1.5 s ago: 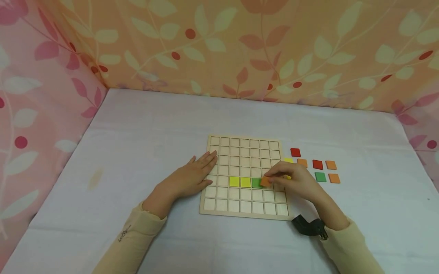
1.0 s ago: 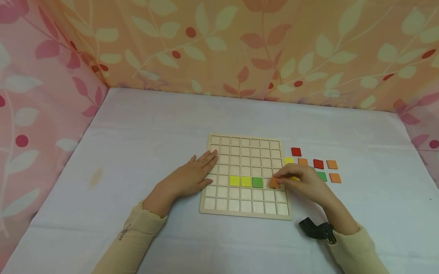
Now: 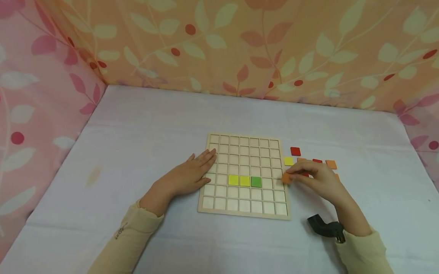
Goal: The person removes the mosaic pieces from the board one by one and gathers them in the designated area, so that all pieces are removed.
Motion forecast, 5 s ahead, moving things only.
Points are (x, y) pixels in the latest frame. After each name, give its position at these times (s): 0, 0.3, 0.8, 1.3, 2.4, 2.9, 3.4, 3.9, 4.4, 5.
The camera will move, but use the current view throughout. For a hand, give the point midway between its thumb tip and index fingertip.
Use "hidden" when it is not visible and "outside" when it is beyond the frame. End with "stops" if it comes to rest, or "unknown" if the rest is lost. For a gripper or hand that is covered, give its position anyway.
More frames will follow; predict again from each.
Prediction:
orange square tile: (286, 179) (288, 179) (292, 178) (293, 184) (293, 189) stops
right hand: (289, 177) (291, 176) (295, 176) (295, 182) (292, 188) (293, 188) (293, 187) (292, 188) (293, 187) (286, 186)

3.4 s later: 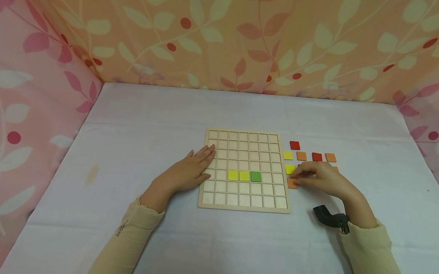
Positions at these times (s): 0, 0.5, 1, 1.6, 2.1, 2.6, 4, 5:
right hand: (293, 182) (292, 182) (293, 182) (286, 181) (268, 178) (255, 177) (232, 174) (232, 175)

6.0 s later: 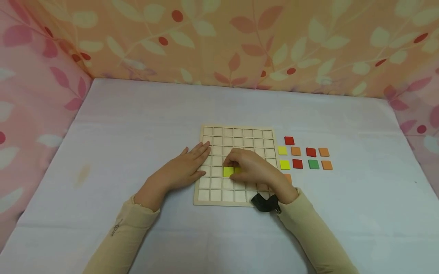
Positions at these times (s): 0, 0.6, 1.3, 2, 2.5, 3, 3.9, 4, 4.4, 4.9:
yellow square tile: (228, 172) (229, 173) (228, 173) (234, 173) (241, 173) (248, 174) (257, 174) (258, 174) (264, 175) (269, 176)
right hand: (226, 173) (226, 172) (225, 172) (232, 170) (240, 171) (247, 171) (256, 171) (257, 172) (262, 172) (268, 174)

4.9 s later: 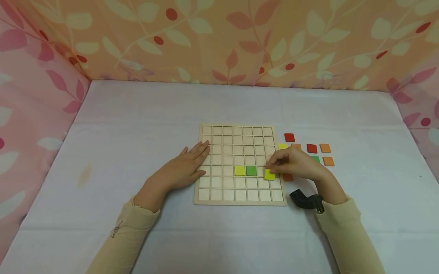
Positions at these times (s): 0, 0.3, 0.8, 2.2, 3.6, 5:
yellow square tile: (270, 174) (274, 175) (281, 173) (302, 173) stops
right hand: (268, 172) (272, 172) (280, 170) (302, 170) stops

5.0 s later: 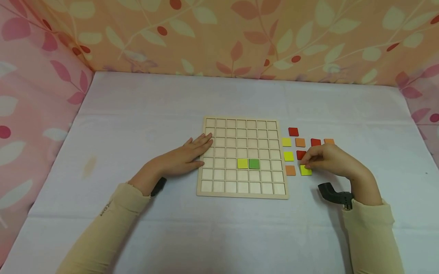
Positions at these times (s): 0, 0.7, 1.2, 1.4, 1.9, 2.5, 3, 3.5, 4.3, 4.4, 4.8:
right hand: (305, 168) (304, 167) (305, 167) (305, 166) (299, 165) (287, 167) (265, 166) (255, 165) (243, 165) stops

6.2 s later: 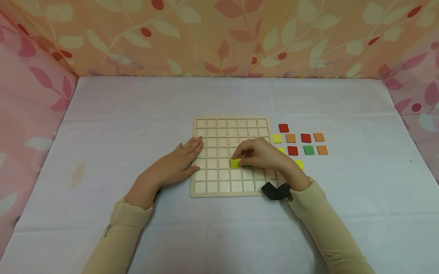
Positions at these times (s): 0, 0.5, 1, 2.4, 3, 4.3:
yellow square tile: (236, 164) (237, 163) (238, 163) (250, 160) (256, 162) (274, 161)
right hand: (235, 164) (237, 163) (239, 161) (251, 159) (257, 161) (276, 160)

